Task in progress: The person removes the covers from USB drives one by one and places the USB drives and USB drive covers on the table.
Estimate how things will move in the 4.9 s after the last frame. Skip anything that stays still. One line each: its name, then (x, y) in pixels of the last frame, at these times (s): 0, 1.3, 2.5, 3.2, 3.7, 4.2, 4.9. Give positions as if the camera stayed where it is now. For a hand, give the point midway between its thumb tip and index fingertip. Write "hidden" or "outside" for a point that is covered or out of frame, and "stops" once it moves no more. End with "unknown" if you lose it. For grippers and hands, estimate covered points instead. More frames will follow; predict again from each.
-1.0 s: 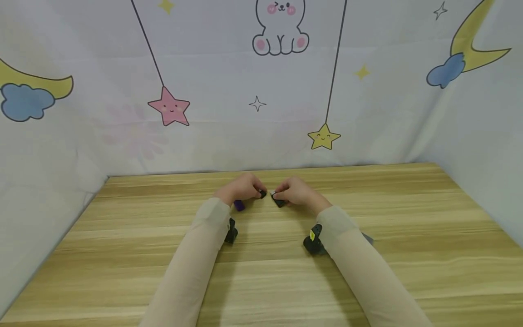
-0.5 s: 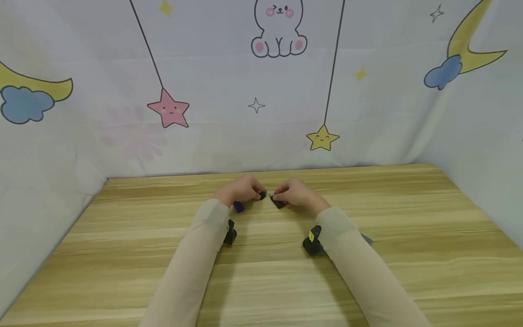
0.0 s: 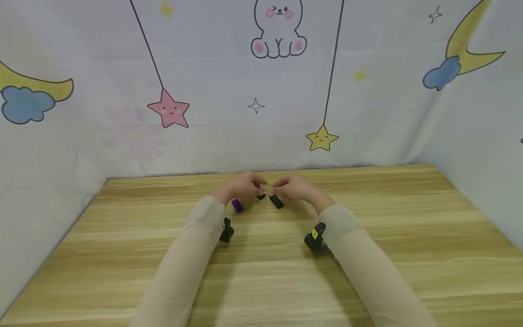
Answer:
pink USB drive: hidden (349, 262) (349, 262) (348, 261) (347, 263) (344, 262) (339, 252)
clear USB cap: hidden (339, 256) (339, 256) (337, 255) (337, 259) (335, 258) (327, 247)
left hand: (262, 187) (311, 220) (332, 252) (331, 257) (329, 259) (329, 260) (324, 249)
right hand: (267, 188) (323, 207) (341, 253) (338, 262) (337, 265) (333, 262) (326, 250)

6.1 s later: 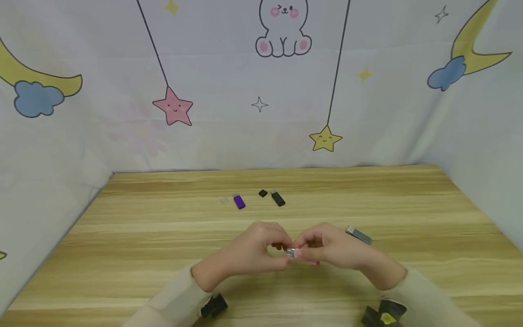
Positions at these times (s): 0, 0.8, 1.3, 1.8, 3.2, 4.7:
pink USB drive: (302, 256) (297, 252) (297, 253) (303, 247) (321, 191) (312, 179)
clear USB cap: (290, 252) (284, 248) (283, 248) (281, 239) (290, 193) (297, 177)
left hand: (287, 253) (279, 250) (278, 249) (278, 240) (287, 194) (294, 178)
right hand: (290, 254) (282, 250) (282, 249) (289, 242) (309, 185) (303, 175)

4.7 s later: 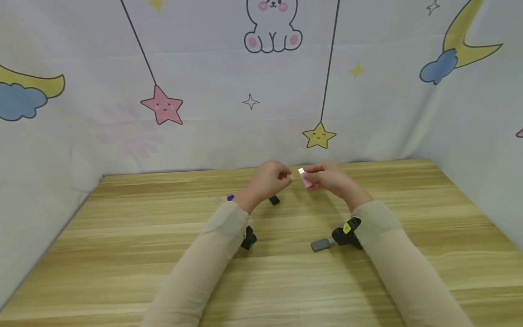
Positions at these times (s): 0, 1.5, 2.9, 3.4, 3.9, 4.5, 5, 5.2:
pink USB drive: (306, 178) (303, 190) stops
clear USB cap: (290, 177) (292, 186) (291, 188) (291, 188) hidden hidden (288, 190) (288, 190)
left hand: (287, 178) (284, 188) (282, 190) (280, 190) (287, 182) (295, 206) (302, 225) (304, 229)
right hand: (297, 174) (295, 186) (295, 188) (296, 188) (301, 178) (314, 194) (318, 215) (318, 222)

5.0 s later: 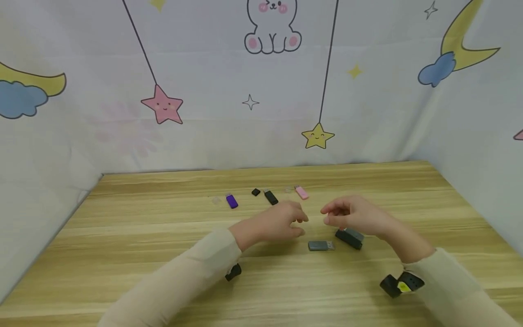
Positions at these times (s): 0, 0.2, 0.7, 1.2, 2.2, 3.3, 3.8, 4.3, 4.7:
gray USB drive: (319, 245) (319, 245) (319, 245) (318, 244) (317, 246) (306, 230) (296, 218) (291, 217) (289, 218)
clear USB cap: (330, 245) (330, 245) (330, 245) hidden hidden (317, 229) (306, 213) (300, 209) (297, 210)
left hand: (300, 226) (302, 230) (306, 238) (310, 243) (307, 247) (295, 234) (287, 224) stops
right hand: (317, 215) (317, 222) (317, 232) (313, 240) (314, 250) (305, 232) (295, 216) (290, 214) (288, 215)

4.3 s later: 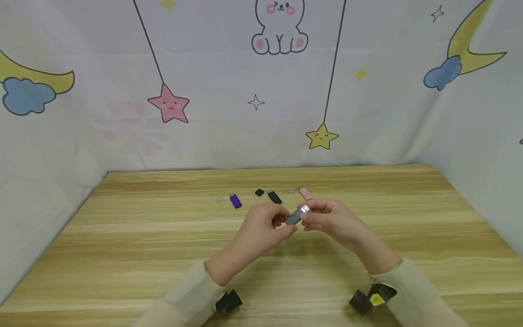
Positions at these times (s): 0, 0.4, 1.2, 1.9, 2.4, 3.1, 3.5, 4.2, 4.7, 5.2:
gray USB drive: (295, 217) (293, 218) (297, 225) (301, 236) (300, 247) (298, 252) stops
clear USB cap: (305, 209) (302, 209) (293, 213) (290, 225) (288, 241) (285, 248) stops
left hand: (289, 224) (288, 225) (289, 231) (287, 229) (286, 239) (286, 248) stops
right hand: (294, 214) (293, 215) (288, 217) (287, 228) (284, 241) (283, 250) stops

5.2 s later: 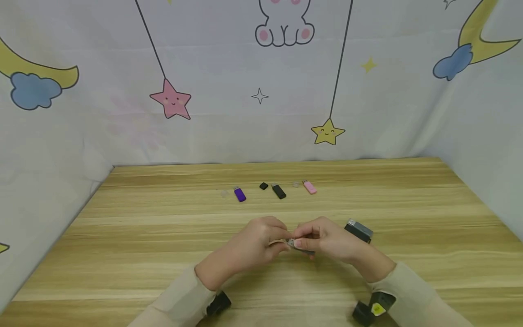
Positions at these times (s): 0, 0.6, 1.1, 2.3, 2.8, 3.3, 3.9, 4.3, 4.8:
gray USB drive: (302, 248) (300, 248) (299, 236) (273, 215) (261, 216) (257, 218) (254, 217) stops
clear USB cap: (290, 243) (288, 241) (286, 231) (248, 207) (240, 208) (236, 208) stops
left hand: (288, 242) (286, 241) (283, 230) (249, 208) (240, 207) (236, 206) (234, 207) stops
right hand: (285, 243) (282, 241) (280, 230) (260, 210) (249, 209) (245, 211) stops

